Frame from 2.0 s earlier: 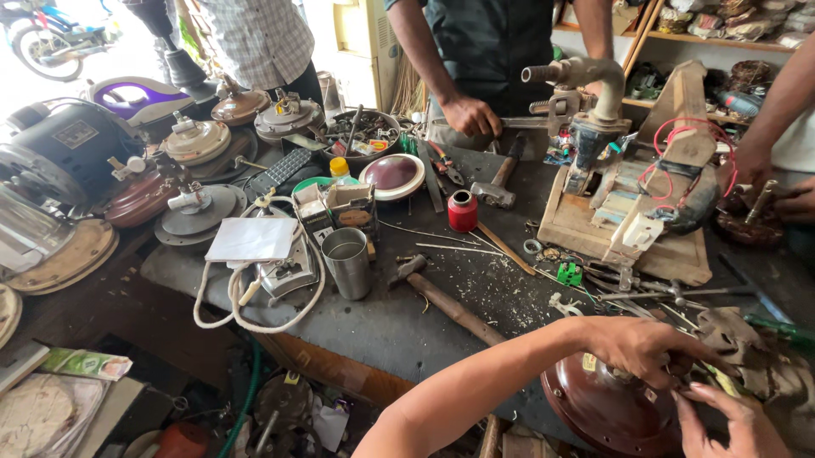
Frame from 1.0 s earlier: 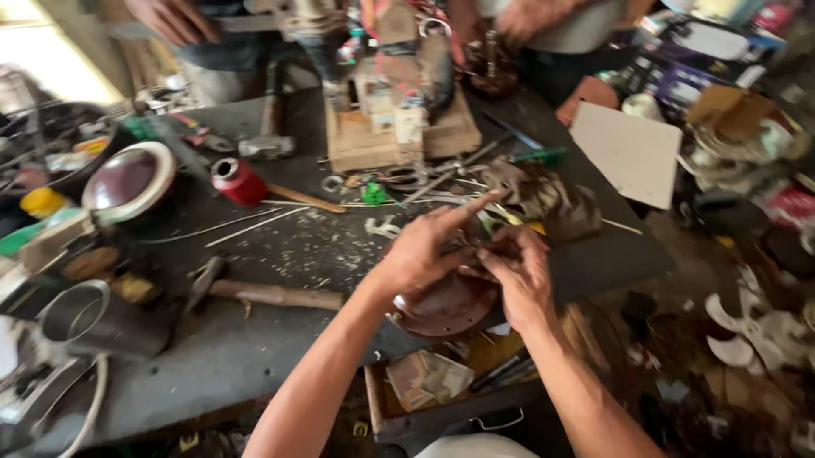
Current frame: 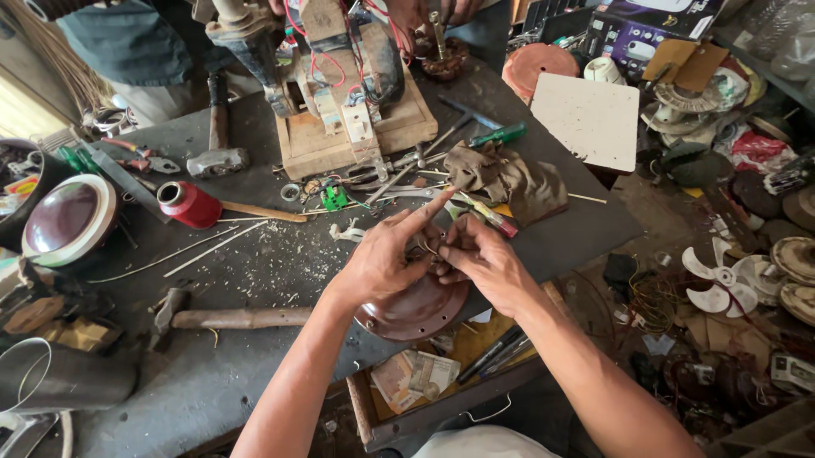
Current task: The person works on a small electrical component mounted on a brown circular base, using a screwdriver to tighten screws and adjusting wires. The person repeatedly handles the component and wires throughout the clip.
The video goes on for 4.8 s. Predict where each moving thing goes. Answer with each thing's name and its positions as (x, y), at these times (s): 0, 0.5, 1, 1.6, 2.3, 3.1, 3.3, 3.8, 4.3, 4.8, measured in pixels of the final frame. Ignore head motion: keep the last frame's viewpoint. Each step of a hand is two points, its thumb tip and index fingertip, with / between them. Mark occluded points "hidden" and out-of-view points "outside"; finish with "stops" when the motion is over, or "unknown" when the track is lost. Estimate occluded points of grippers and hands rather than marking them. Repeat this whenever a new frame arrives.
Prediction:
left hand: (420, 268)/(448, 186) (419, 263)/(440, 181) (421, 264)/(444, 176) (427, 261)/(445, 181) (430, 258)/(439, 173) (419, 257)/(419, 170) (420, 258)/(418, 172) (418, 261)/(420, 177) (420, 259)/(434, 170) (427, 255)/(442, 168)
right hand: (446, 251)/(453, 243) (457, 321)/(453, 312) (450, 258)/(453, 251) (441, 257)/(441, 250) (457, 255)/(461, 244) (445, 260)/(446, 246) (438, 262)/(441, 251) (441, 261)/(445, 258) (452, 258)/(457, 242) (451, 251)/(450, 258)

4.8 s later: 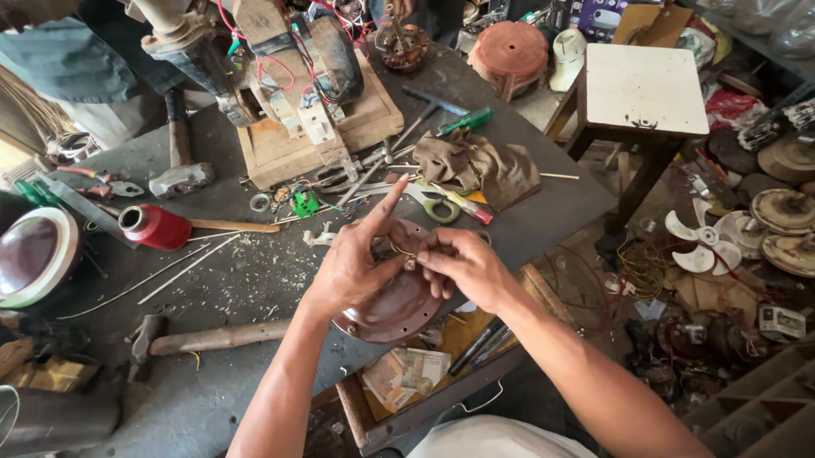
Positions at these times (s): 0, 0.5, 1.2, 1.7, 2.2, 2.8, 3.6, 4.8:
left hand: (398, 263)/(403, 173) (400, 264)/(408, 173) (401, 263)/(407, 171) (399, 262)/(414, 186) (383, 237)/(395, 181) (332, 269)/(328, 235) (312, 325)/(309, 303) (319, 329)/(317, 307)
right hand: (424, 256)/(424, 263) (425, 262)/(431, 248) (427, 262)/(430, 247) (423, 255)/(427, 252) (400, 280)/(392, 270) (412, 282)/(409, 273) (409, 263)/(406, 248) (412, 264)/(413, 254)

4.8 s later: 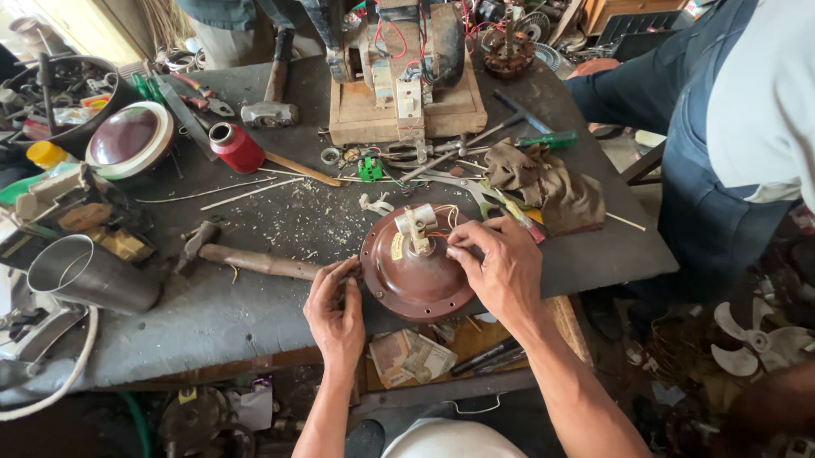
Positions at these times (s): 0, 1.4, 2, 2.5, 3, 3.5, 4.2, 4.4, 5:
brown round fan motor housing with white wired component: (423, 262) (433, 264) (440, 260) (442, 261) (441, 264) (437, 266) (450, 253) stops
yellow screwdriver with red cap: (521, 216) (521, 216) (521, 216) (521, 216) (521, 216) (521, 216) (524, 214) (533, 217) (478, 263)
left hand: (348, 279)/(353, 260) (425, 256)/(400, 172) (423, 247)/(395, 167) (425, 249)/(397, 168) (423, 253)/(399, 171) (423, 254)/(398, 173) (443, 250)/(401, 181) (446, 250)/(395, 184) (445, 249)/(385, 186)
right hand: (451, 247)/(456, 238) (439, 240)/(440, 229) (446, 233)/(453, 216) (445, 235)/(449, 214) (447, 237)/(448, 209) (446, 235)/(443, 208) (535, 223)/(536, 197) (536, 226)/(535, 201) (486, 271)/(485, 248)

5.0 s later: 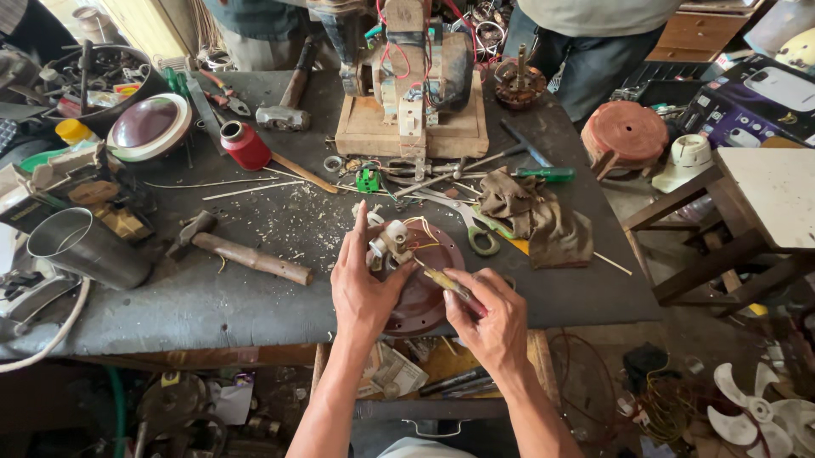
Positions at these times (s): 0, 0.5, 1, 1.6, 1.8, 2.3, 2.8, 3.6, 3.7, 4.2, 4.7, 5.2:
yellow screwdriver with red cap: (450, 285) (446, 284) (442, 283) (440, 290) (441, 294) (446, 291) (455, 278) (526, 239) (526, 239) (526, 239) (526, 239) (504, 244)
left hand: (413, 266)/(360, 201) (412, 267)/(360, 200) (412, 266)/(355, 200) (412, 268)/(357, 201) (413, 267)/(356, 202) (413, 266)/(356, 199) (414, 266)/(356, 197) (405, 272)/(389, 194) (405, 272)/(389, 194) (404, 272)/(386, 195) (412, 276)/(383, 195) (419, 266)/(374, 197)
right hand: (448, 292)/(449, 270) (449, 290)/(448, 272) (441, 294)/(439, 271) (434, 295)/(438, 280) (429, 297)/(449, 282) (431, 296)/(456, 281) (456, 289)/(468, 277) (422, 259)/(427, 246) (420, 258)/(428, 249) (418, 259)/(421, 250) (486, 235)/(489, 226) (512, 256)/(506, 232)

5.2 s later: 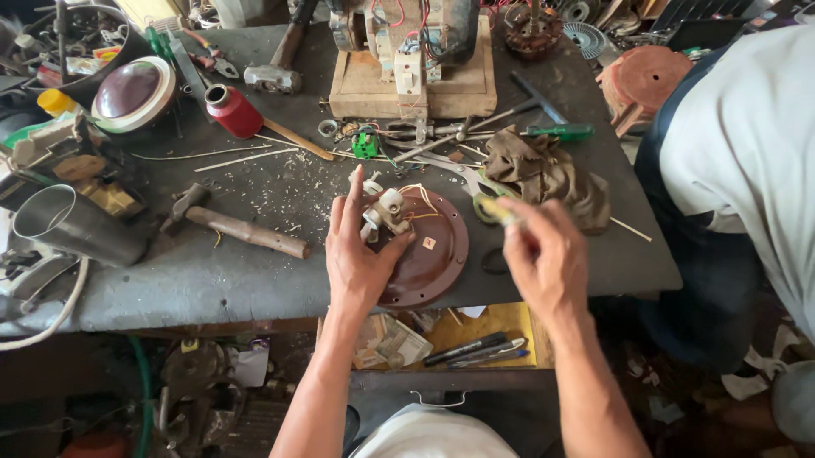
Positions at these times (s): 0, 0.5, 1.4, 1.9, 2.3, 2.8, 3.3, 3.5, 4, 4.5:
brown round fan motor housing with white wired component: (411, 247) (406, 252) (406, 253) (405, 250) (405, 251) (405, 248) (401, 246) (379, 244) (386, 264) (403, 257)
yellow screwdriver with red cap: (502, 214) (439, 259) (436, 262) (435, 262) (436, 261) (432, 254) (435, 237) (418, 240) (427, 249) (436, 257)
left hand: (411, 238)/(359, 164) (408, 242)/(352, 169) (408, 239)/(350, 167) (410, 237)/(350, 165) (409, 237)/(349, 164) (408, 233)/(350, 167) (408, 232)/(352, 167) (388, 241)/(330, 182) (384, 253)/(327, 199) (408, 247)/(353, 181)
right hand: (511, 225)/(505, 200) (449, 270)/(445, 247) (448, 273)/(437, 246) (445, 276)/(434, 248) (444, 269)/(436, 243) (427, 252)/(436, 239) (423, 237)/(428, 230) (403, 253)/(407, 235) (400, 271)/(406, 262) (422, 257)/(431, 246)

